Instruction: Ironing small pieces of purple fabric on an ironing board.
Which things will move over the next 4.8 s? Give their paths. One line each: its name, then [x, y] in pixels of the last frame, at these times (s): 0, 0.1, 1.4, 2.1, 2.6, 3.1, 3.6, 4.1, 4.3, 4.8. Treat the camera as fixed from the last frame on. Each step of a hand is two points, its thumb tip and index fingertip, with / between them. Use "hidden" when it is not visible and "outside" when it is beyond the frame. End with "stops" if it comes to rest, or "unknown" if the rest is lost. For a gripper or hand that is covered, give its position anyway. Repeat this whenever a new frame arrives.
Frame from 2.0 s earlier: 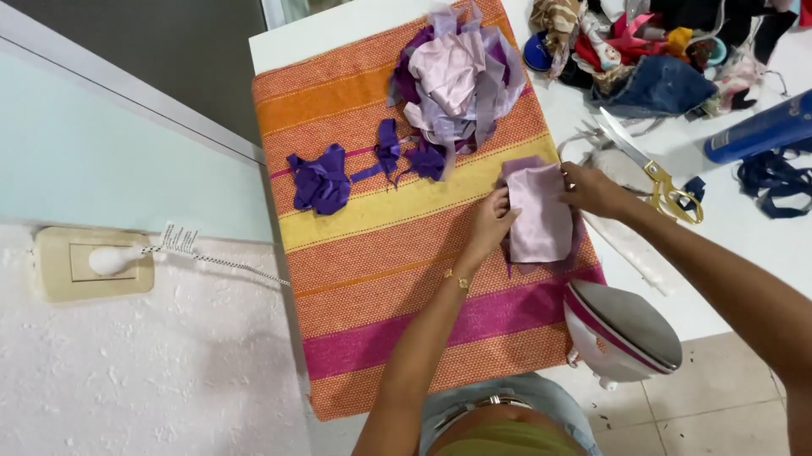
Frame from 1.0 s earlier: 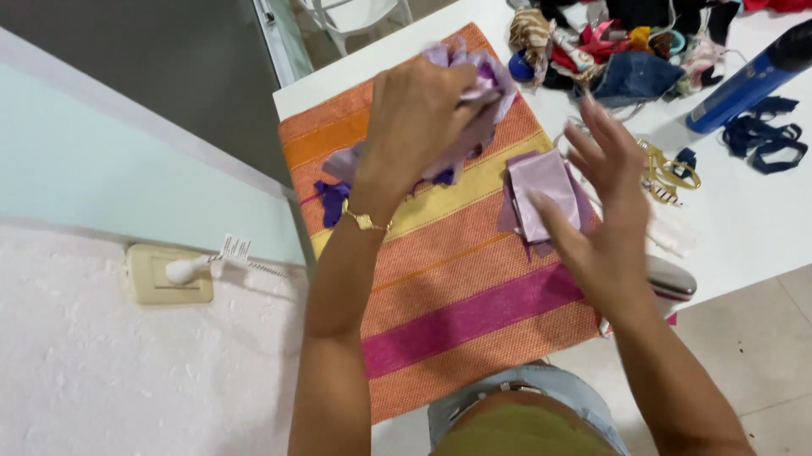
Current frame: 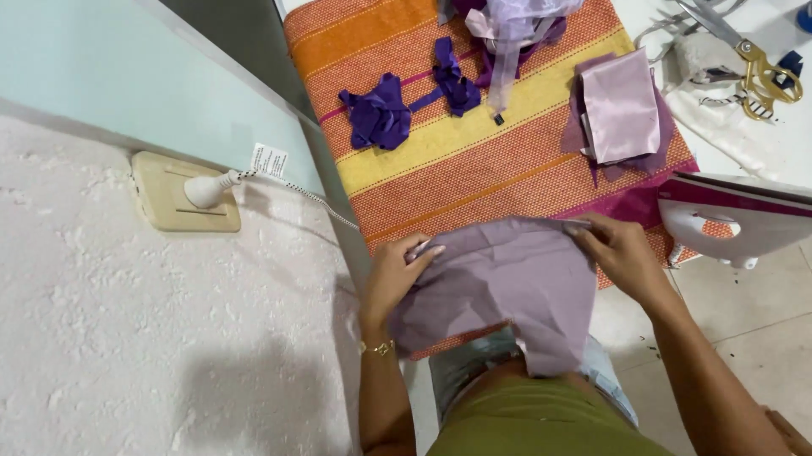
white and magenta iron: [733, 218] [733, 218] [665, 199] [534, 232] [508, 191] [476, 219] [434, 197] [436, 226] [441, 239] [438, 205]
mauve satin piece with a long tail: [501, 281] [501, 266] [488, 232] [460, 236] [455, 236] [467, 254] [452, 254] [461, 264] [459, 208] [439, 257]
right hand: [572, 231]/[563, 228] [568, 219]/[564, 212] [684, 237]/[685, 233] [527, 236]/[541, 219] [492, 210]/[512, 194] [461, 229]/[473, 208] [415, 211]/[432, 193] [415, 241]/[434, 221] [427, 254]/[443, 235] [420, 220]/[436, 202]

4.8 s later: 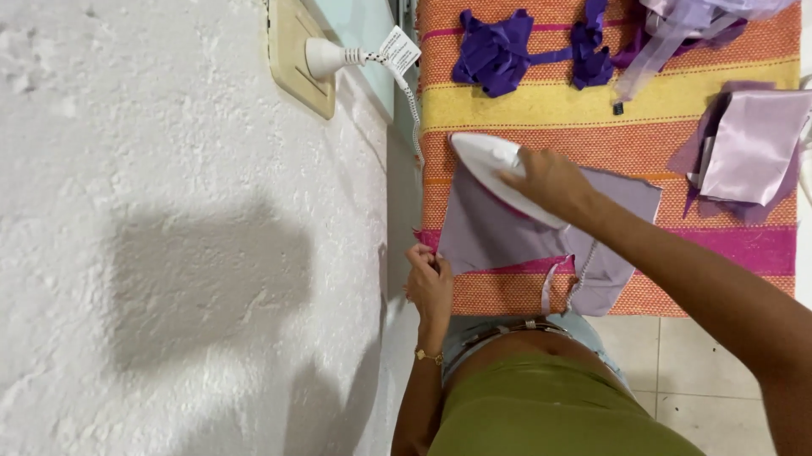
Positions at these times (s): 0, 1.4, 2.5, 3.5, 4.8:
white and magenta iron: [507, 177] [549, 216] [599, 210] [642, 212] [497, 238]
mauve satin piece with a long tail: [520, 233] [548, 204] stops
left hand: [436, 258]/[427, 251] [485, 187]/[486, 159] [505, 178]/[497, 146] [505, 178]/[497, 146] [443, 271]/[437, 277]
right hand: [496, 186]/[517, 174] [542, 216]/[563, 204] [591, 210]/[614, 206] [627, 213]/[649, 220] [491, 245]/[510, 225]

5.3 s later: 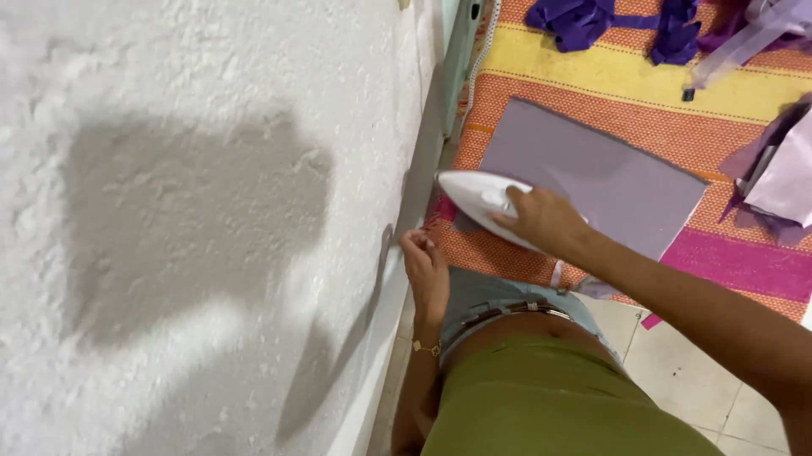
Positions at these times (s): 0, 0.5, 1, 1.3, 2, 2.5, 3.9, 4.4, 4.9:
white and magenta iron: [497, 208] [493, 219] [500, 222] [503, 220] [566, 162] [549, 142] [665, 204] [691, 278] [778, 307]
mauve satin piece with a long tail: [584, 171] [584, 171] [584, 171] [584, 171] [584, 171] [584, 171] [584, 171] [623, 196] [698, 239]
left hand: [428, 243]/[423, 232] [429, 246]/[426, 237] [430, 238]/[432, 234] [425, 239]/[431, 223] [451, 212]/[445, 188] [440, 199]/[432, 172] [564, 151]/[561, 112] [624, 164]/[619, 126] [739, 245]/[740, 241]
right hand: [488, 219]/[509, 205] [483, 230]/[504, 215] [490, 231]/[514, 217] [494, 234]/[517, 219] [552, 166]/[580, 164] [531, 142]/[557, 144] [648, 206]/[672, 212] [695, 274]/[714, 276] [685, 289]/[745, 238]

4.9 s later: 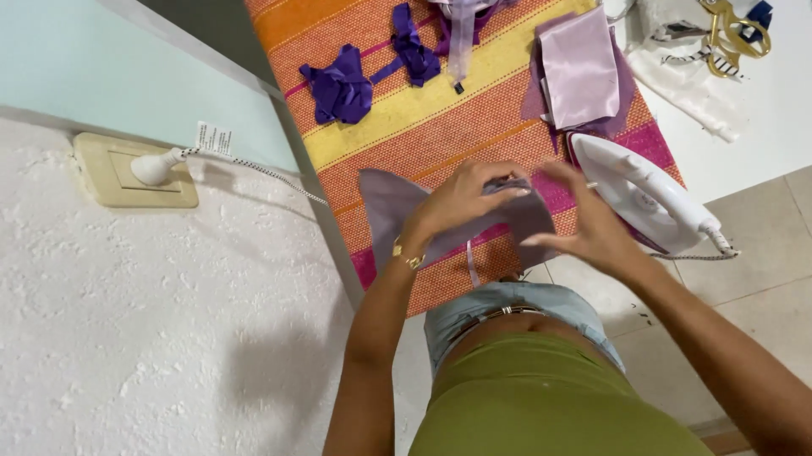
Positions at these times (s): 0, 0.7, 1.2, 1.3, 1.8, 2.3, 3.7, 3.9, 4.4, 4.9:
white and magenta iron: [641, 193] [641, 193] [641, 193] [626, 186] [610, 227] [467, 204] [449, 195] [471, 215] [489, 207] [422, 175]
mauve satin piece with a long tail: [488, 209] [406, 189] [406, 144] [406, 155] [378, 159] [324, 155] [325, 154] [340, 157] [351, 158] [331, 152]
left hand: [522, 192]/[528, 185] [342, 165]/[347, 163] [367, 135]/[359, 135] [371, 141]/[355, 138] [361, 148]/[356, 145] [355, 142]/[349, 138] stops
right hand: [530, 241]/[544, 173] [544, 224]/[542, 222] [592, 236]/[599, 220] [625, 214]/[642, 195] [603, 233]/[619, 226] [462, 214]/[484, 202] [449, 206]/[471, 196] [471, 220]/[495, 209] [488, 222]/[513, 213] [418, 189]/[443, 182]

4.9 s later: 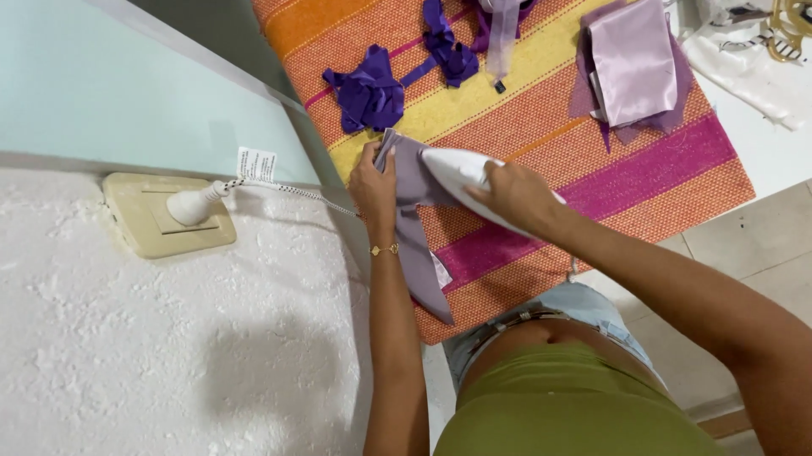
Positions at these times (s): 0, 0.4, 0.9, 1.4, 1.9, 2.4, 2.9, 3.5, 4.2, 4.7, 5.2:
white and magenta iron: [486, 189] [527, 196] [643, 235] [698, 195] stops
mauve satin piece with a long tail: [414, 180] [424, 177] [436, 185] [492, 219] [581, 204] [566, 207] [476, 136] [467, 99] [500, 240] [502, 237] [520, 226]
left hand: [392, 150]/[383, 144] [393, 151]/[383, 144] [393, 153]/[386, 150] [490, 190]/[502, 180] [438, 308]/[421, 283] [400, 240]/[414, 207] [492, 206]/[502, 149] [401, 78]/[398, 37] [486, 301]/[499, 289] [489, 257]/[484, 241] [491, 238]/[493, 205]
right hand: [467, 199]/[491, 189] [517, 210]/[539, 200] [644, 238]/[656, 225] [533, 237]/[526, 168] [718, 126]/[688, 138] [775, 87]/[709, 71] [517, 223]/[497, 186] outside [567, 276]/[559, 269] [531, 228]/[556, 192] [551, 235]/[545, 199]

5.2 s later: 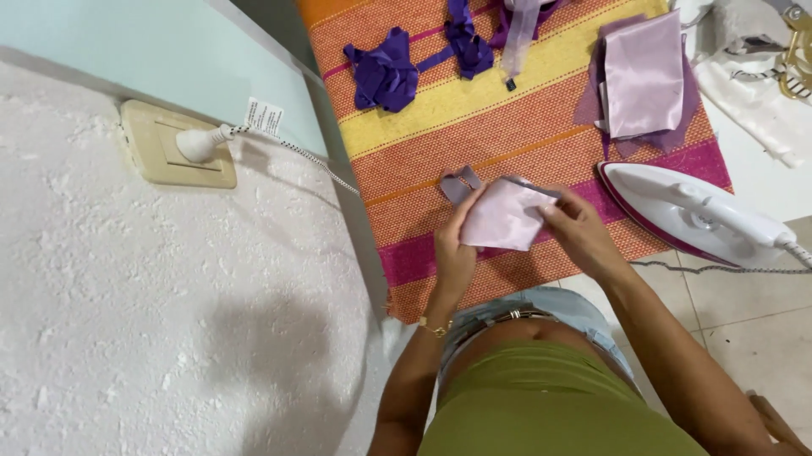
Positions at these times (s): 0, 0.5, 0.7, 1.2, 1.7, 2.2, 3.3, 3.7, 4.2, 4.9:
white and magenta iron: [691, 212] [691, 212] [691, 212] [691, 212] [691, 212] [691, 212] [691, 212] [691, 212] [691, 212] [671, 206]
mauve satin piece with a long tail: [505, 215] [410, 141] [433, 132] [664, 68] [637, 69] [635, 80] stops
sheer lilac ribbon with dark tip: [520, 41] [520, 41] [520, 41] [520, 41] [520, 41] outside [517, 89] [500, 146] [509, 200] [479, 191]
sheer lilac looped ribbon: outside outside outside outside outside outside [517, 27] outside [404, 83] [404, 83]
left hand: [474, 220]/[480, 188] [380, 135]/[392, 101] [408, 126]/[430, 109] [631, 66]/[641, 17] [587, 23]/[590, 5] outside [536, 55]/[550, 23] outside [496, 160]/[488, 172] [423, 155]/[428, 141]
right hand: [532, 226]/[534, 192] [500, 247]/[500, 203] [539, 205]/[532, 184] [689, 58]/[697, 34] [675, 85]/[687, 32] outside [552, 3]/[545, 31] [512, 156]/[503, 150] [524, 197]/[518, 181] [676, 226]/[705, 198]

